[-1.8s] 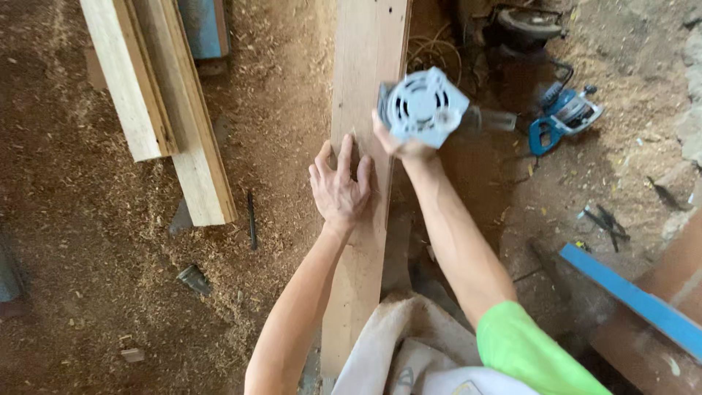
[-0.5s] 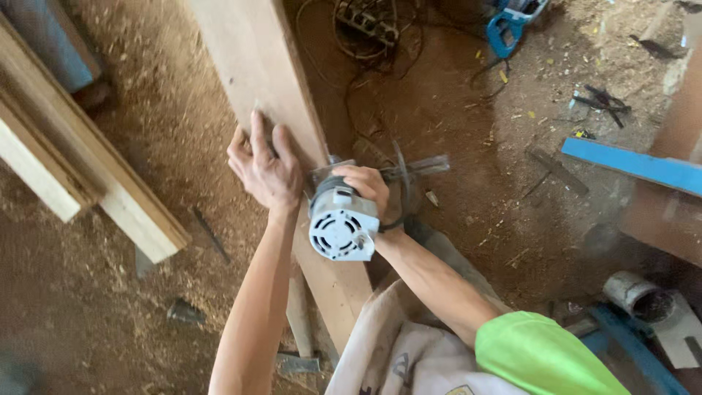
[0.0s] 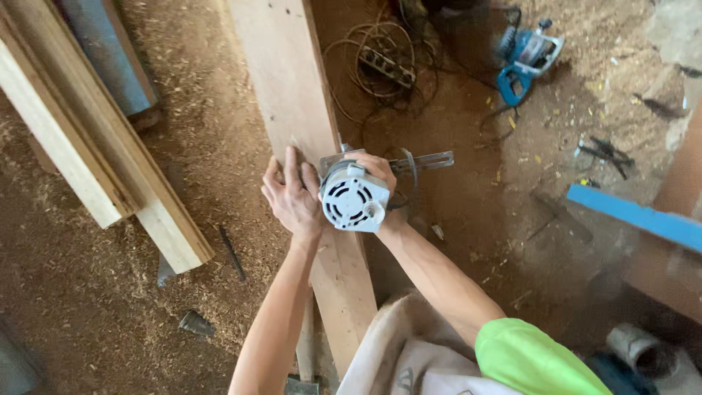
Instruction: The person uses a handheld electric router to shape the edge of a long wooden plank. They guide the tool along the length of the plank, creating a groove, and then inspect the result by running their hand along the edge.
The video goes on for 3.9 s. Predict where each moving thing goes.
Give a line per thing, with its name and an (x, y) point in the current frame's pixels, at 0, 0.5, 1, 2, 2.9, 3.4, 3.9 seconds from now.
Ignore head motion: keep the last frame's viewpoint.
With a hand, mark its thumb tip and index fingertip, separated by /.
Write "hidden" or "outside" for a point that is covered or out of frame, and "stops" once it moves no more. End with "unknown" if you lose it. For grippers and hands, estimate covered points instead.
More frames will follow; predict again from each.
grey handheld electric router: (353, 195) (345, 80) (354, 143) (374, 281) (419, 178) (440, 241) (373, 272)
long wooden plank: (294, 99) (294, 99) (294, 99) (294, 99) (303, 172) (318, 156) (333, 189)
left hand: (308, 166)/(291, 150) (316, 159)/(290, 139) (318, 158)/(294, 141) (318, 148)/(296, 131) (343, 224)/(295, 202) (355, 180)/(293, 139) (326, 135)/(302, 111)
right hand: (321, 195)/(346, 171) (305, 99)/(313, 82) unknown

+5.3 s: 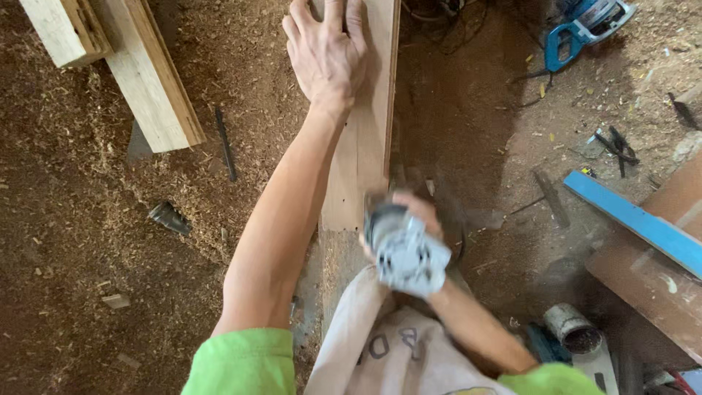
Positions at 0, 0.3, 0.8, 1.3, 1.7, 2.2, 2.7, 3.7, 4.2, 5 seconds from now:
grey handheld electric router: (404, 248) (401, 265) (406, 215) (415, 113) (400, 320) (423, 197) outside outside (376, 114) outside
left hand: (355, 2)/outside (367, 11)/outside (354, 2)/outside outside (350, 53)/(325, 20) (353, 98)/(343, 66) (384, 123)/(340, 71) (380, 77)/outside (311, 64)/(267, 47) (313, 59)/(260, 40)
right hand: (364, 212)/(404, 182) (367, 239)/(414, 227) (360, 196)/(420, 173) (370, 104)/(434, 62) (355, 294)/(413, 286) (371, 195)/(426, 158) outside outside (334, 88)/(385, 56) outside

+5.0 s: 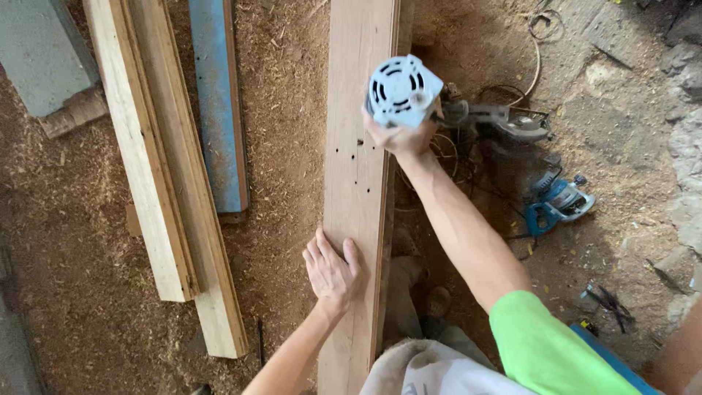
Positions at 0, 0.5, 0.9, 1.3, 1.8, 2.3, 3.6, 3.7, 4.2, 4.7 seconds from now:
grey handheld electric router: (401, 93) (392, 160) (396, 269) (397, 286) (421, 112) (420, 4) outside outside outside outside
left hand: (349, 240)/(315, 226) (376, 254)/(335, 209) (354, 235)/(320, 212) (364, 171)/(327, 165) (375, 176)/(328, 163) (375, 162)/(325, 155) (364, 121)/(306, 102) (364, 122)/(306, 101) (363, 119)/(304, 102) (359, 32)/(324, 40)
right hand: (368, 112)/(389, 89) (362, 165)/(387, 137) (369, 255)/(392, 230) (377, 275)/(397, 249) (386, 125)/(393, 104) (382, 30)/outside outside outside outside outside

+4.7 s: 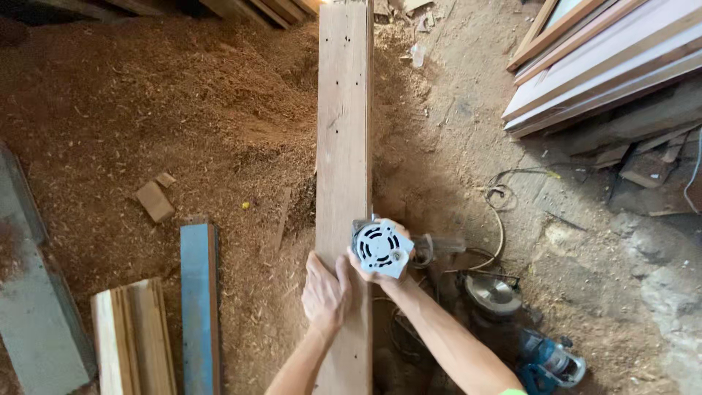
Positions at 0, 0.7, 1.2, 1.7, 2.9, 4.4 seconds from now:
grey handheld electric router: (382, 247) (406, 214) (476, 387) (482, 394) (514, 389) outside
long wooden plank: (342, 230) (342, 230) (342, 230) (342, 230) (382, 317) (332, 316)
left hand: (342, 257)/(312, 254) (352, 255)/(318, 250) (478, 347)/(469, 333) (424, 377)/(395, 355) outside outside
right hand: (352, 220)/(375, 193) (379, 246)/(385, 226) outside outside outside/(497, 394) outside

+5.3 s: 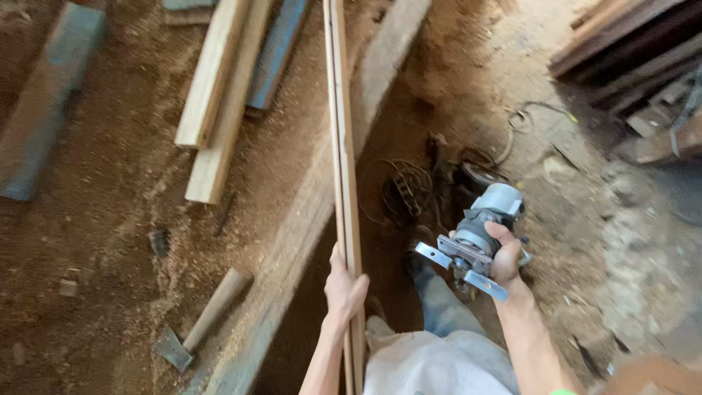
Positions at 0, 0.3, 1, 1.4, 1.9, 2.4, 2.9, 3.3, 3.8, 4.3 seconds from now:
grey handheld electric router: (483, 228) (477, 278) (590, 385) (608, 370) (674, 371) outside (634, 279) (645, 237) (644, 250) (622, 246)
long wooden plank: (343, 165) (334, 198) (394, 291) (435, 269) (445, 215) (452, 148) (449, 110) (453, 123) (463, 174) (461, 172)
left hand: (359, 277)/(333, 241) (349, 358)/(325, 312) (424, 392)/(392, 355) (473, 326)/(438, 297) (487, 260)/(453, 238) (532, 202)/(485, 181) (546, 158)/(488, 143) (484, 147)/(497, 101) (504, 188)/(499, 157) (552, 184)/(539, 166)
right hand: (492, 224)/(466, 220) (485, 271)/(462, 266) (614, 383)/(577, 361) (628, 368)/(591, 346) (697, 367)/(664, 348) outside (654, 276)/(629, 266) (662, 229)/(640, 223) (655, 240)/(638, 234) (645, 240)/(624, 229)

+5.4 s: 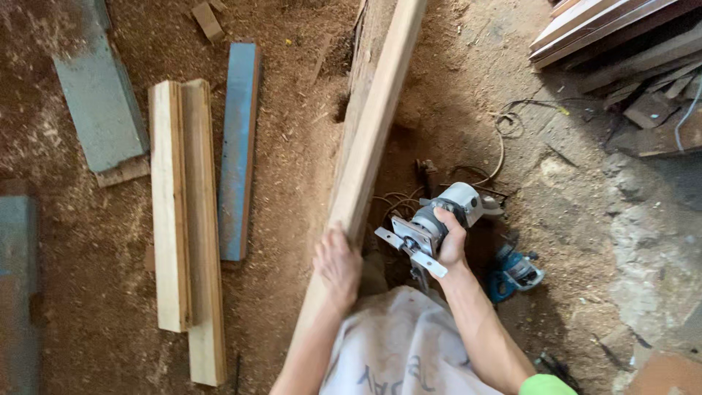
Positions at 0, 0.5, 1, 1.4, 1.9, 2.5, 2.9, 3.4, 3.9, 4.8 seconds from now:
grey handheld electric router: (441, 219) (462, 219) (447, 206) (481, 175) (455, 143) (387, 136) (377, 139) (398, 56) outside (381, 149)
long wooden plank: (360, 176) (364, 175) (356, 167) (357, 137) stops
left hand: (351, 240)/(338, 223) (354, 249)/(334, 207) (380, 199)/(349, 180) (518, 143)/(491, 132) (418, 103)/(399, 101) (345, 193)/(317, 160) (329, 123)/(314, 114) (337, 123)/(312, 110) (336, 121)/(311, 106) (336, 116)/(314, 103)
right hand: (439, 209)/(428, 214) (453, 214)/(444, 212) (429, 227)/(428, 208) (441, 204)/(452, 161) (425, 167)/(437, 143) (358, 150)/(377, 129) (344, 139)/(358, 123) (363, 63)/(392, 44) outside (351, 141)/(372, 120)

